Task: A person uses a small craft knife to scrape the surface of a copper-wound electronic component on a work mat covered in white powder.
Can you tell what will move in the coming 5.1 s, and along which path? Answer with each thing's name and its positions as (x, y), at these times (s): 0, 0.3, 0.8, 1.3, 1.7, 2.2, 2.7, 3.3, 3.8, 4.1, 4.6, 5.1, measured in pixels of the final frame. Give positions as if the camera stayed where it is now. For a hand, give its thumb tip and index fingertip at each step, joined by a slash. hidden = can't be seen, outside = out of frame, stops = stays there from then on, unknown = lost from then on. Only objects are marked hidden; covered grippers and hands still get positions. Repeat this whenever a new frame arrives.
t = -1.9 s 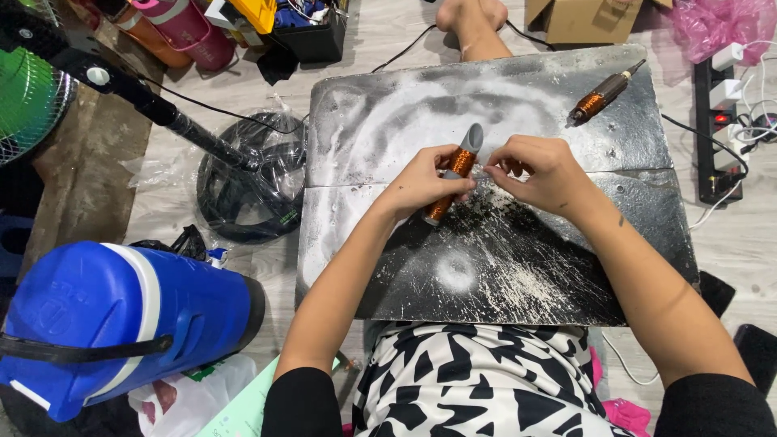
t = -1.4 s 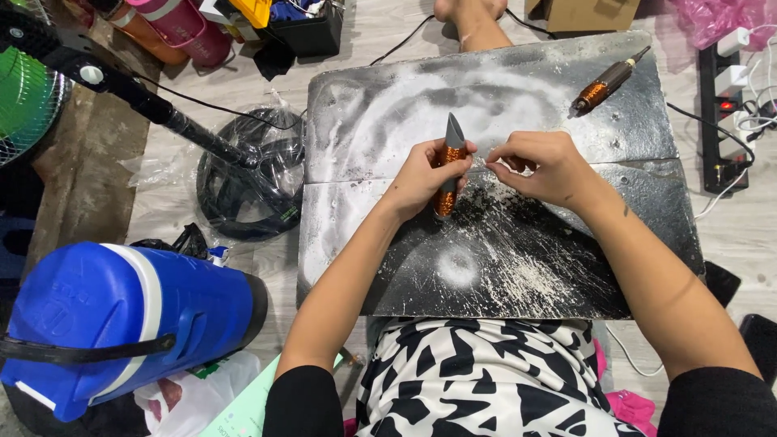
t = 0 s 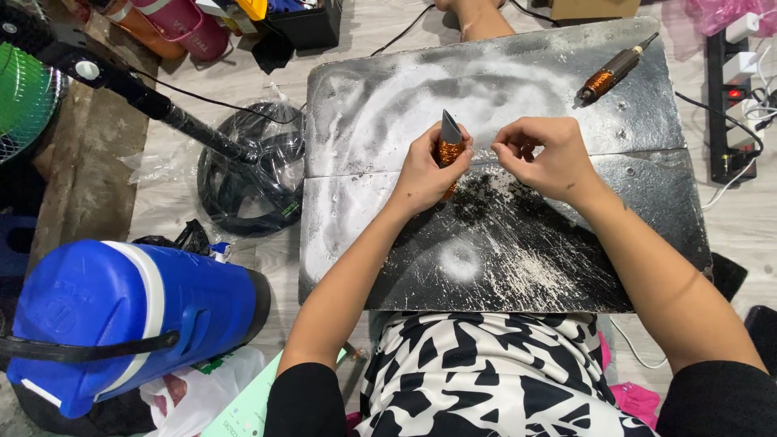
left hand: (469, 155)/(468, 142) (472, 155)/(472, 143) (470, 154)/(468, 141) (469, 154)/(466, 143) (475, 166)/(471, 153) (475, 166)/(475, 153) (473, 172)/(475, 156) (480, 169)/(478, 153) (472, 158)/(469, 147) (477, 164)/(473, 155) (470, 164)/(467, 151) (464, 165)/(465, 150)
right hand: (497, 147)/(498, 144) (495, 154)/(492, 154) (495, 167)/(491, 165) (497, 143)/(491, 124) (486, 167)/(473, 152) (490, 167)/(480, 149) (491, 169)/(481, 152) (492, 162)/(488, 145) (494, 158)/(498, 141) (496, 162)/(493, 146) (496, 156)/(494, 146) (488, 160)/(483, 151)

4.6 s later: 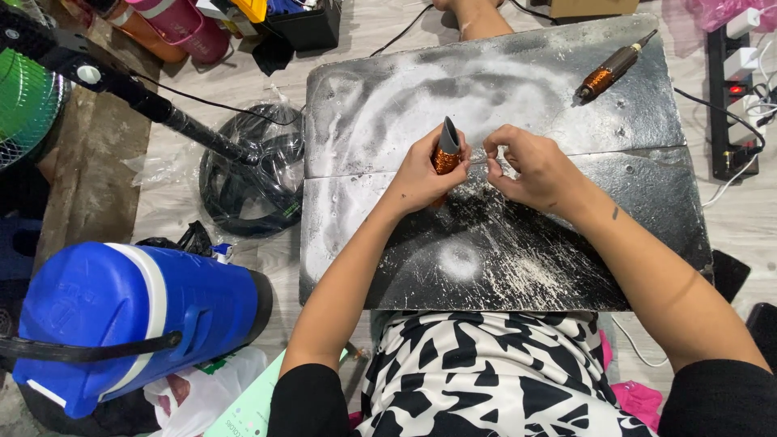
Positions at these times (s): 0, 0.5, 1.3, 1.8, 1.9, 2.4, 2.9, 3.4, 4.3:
right hand: (493, 157)/(491, 146) (486, 160)/(480, 152) (482, 170)/(476, 165) (486, 158)/(484, 156) (489, 157)/(485, 155) (486, 160)/(485, 156) (483, 169)/(479, 164) (485, 176)/(476, 166) (496, 158)/(487, 151)

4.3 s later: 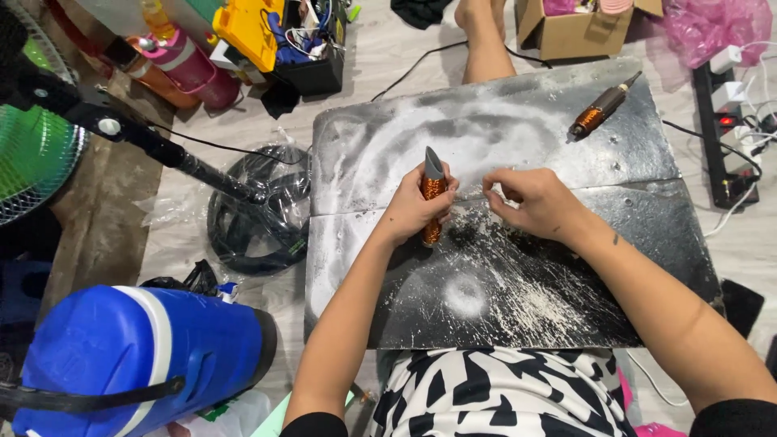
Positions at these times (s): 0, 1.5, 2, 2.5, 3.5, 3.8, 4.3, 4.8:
gray tube wound with copper wire: (432, 197) (435, 205) (427, 209) (436, 201) (443, 196) (459, 204) (477, 199) (449, 173)
left hand: (453, 197)/(448, 179) (463, 195)/(454, 189) (449, 200)/(442, 189) (459, 195)/(451, 185) (447, 180)/(461, 172) (458, 198)/(468, 176) (453, 206)/(454, 175) (455, 178)/(451, 155)
right hand: (492, 192)/(483, 185) (536, 339)/(516, 285) unknown

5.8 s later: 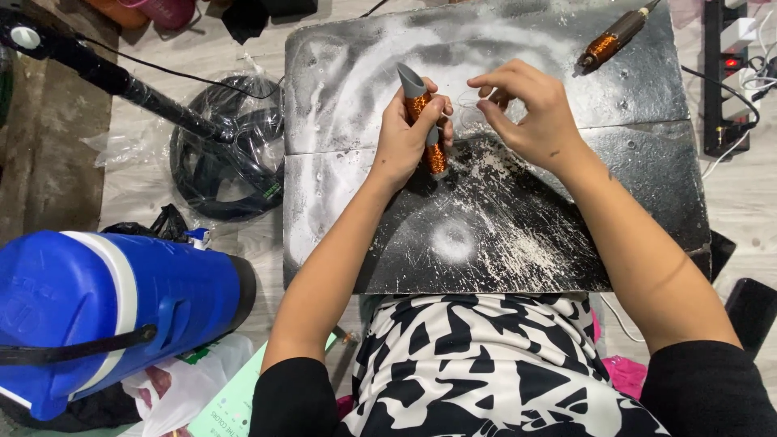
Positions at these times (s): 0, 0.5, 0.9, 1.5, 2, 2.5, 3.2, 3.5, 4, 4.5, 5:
gray tube wound with copper wire: (426, 123) (423, 122) (427, 123) (431, 128) (432, 128) (433, 130) (440, 142) (435, 137) (416, 126) stops
left hand: (440, 101)/(438, 88) (440, 100)/(436, 86) (445, 104)/(441, 90) (450, 107)/(449, 98) (448, 105)/(445, 95) (452, 110)/(452, 102) (463, 128)/(462, 119) (459, 117)/(458, 113) (435, 103)/(430, 97) stops
right hand: (482, 105)/(470, 87) (479, 132)/(476, 128) (467, 137)/(464, 111) (479, 100)/(487, 94) (487, 84)/(497, 88) (491, 81)/(505, 87) (517, 60)/(517, 68) (572, 32)/(570, 61) (584, 25)/(603, 54) (563, 39)/(564, 25) (545, 55)/(546, 1)

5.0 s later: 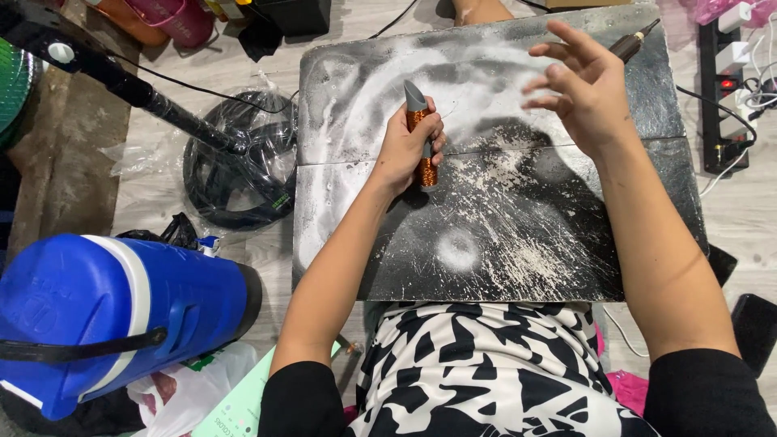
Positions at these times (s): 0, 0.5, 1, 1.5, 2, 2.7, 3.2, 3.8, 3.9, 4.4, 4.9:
left hand: (440, 117)/(435, 110) (441, 118)/(438, 109) (447, 127)/(454, 111) (455, 136)/(464, 126) (469, 143)/(467, 132) (448, 129)/(448, 130) (441, 127)/(441, 125) (449, 134)/(447, 132) (450, 135)/(448, 134) (457, 141)/(455, 139) (449, 122)/(448, 128)
right hand: (548, 74)/(549, 24) (528, 92)/(525, 56) (520, 102)/(508, 97) (498, 125)/(500, 120) (489, 120)/(487, 120) (515, 119)/(509, 105) (500, 110)/(502, 94) (513, 106)/(494, 106) (514, 107)/(491, 106) (490, 124)/(479, 117) (492, 130)/(482, 121)

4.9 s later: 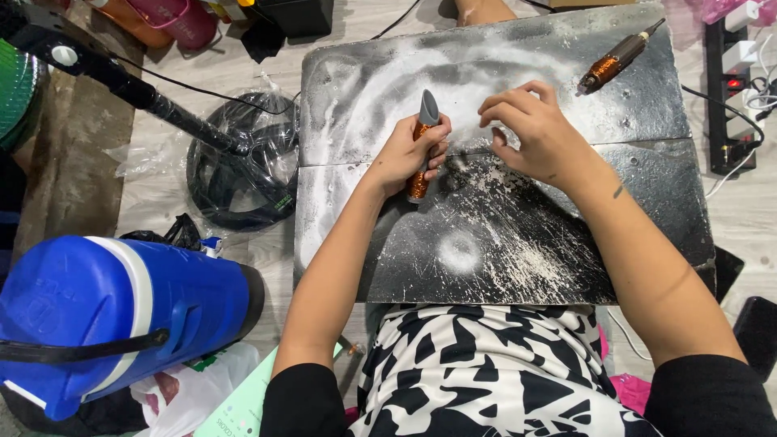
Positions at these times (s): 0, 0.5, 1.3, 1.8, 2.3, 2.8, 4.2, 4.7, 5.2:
gray tube wound with copper wire: (422, 147) (426, 150) (428, 149) (426, 147) (425, 148) (424, 149) (416, 139) (410, 134) (406, 132)
left hand: (450, 127)/(449, 132) (448, 125)/(449, 137) (451, 135)/(451, 136) (447, 136)/(449, 135) (447, 134)/(447, 135) (446, 132)/(448, 131) (438, 121)/(436, 120) (431, 117)/(429, 113) (426, 114)/(423, 111)
right hand: (493, 134)/(483, 125) (471, 145)/(463, 136) (500, 146)/(488, 146) (501, 146)/(488, 146) (494, 139)/(492, 133) (493, 146)/(488, 156) (507, 139)/(515, 135) (516, 124)/(523, 116) (532, 99)/(513, 78)

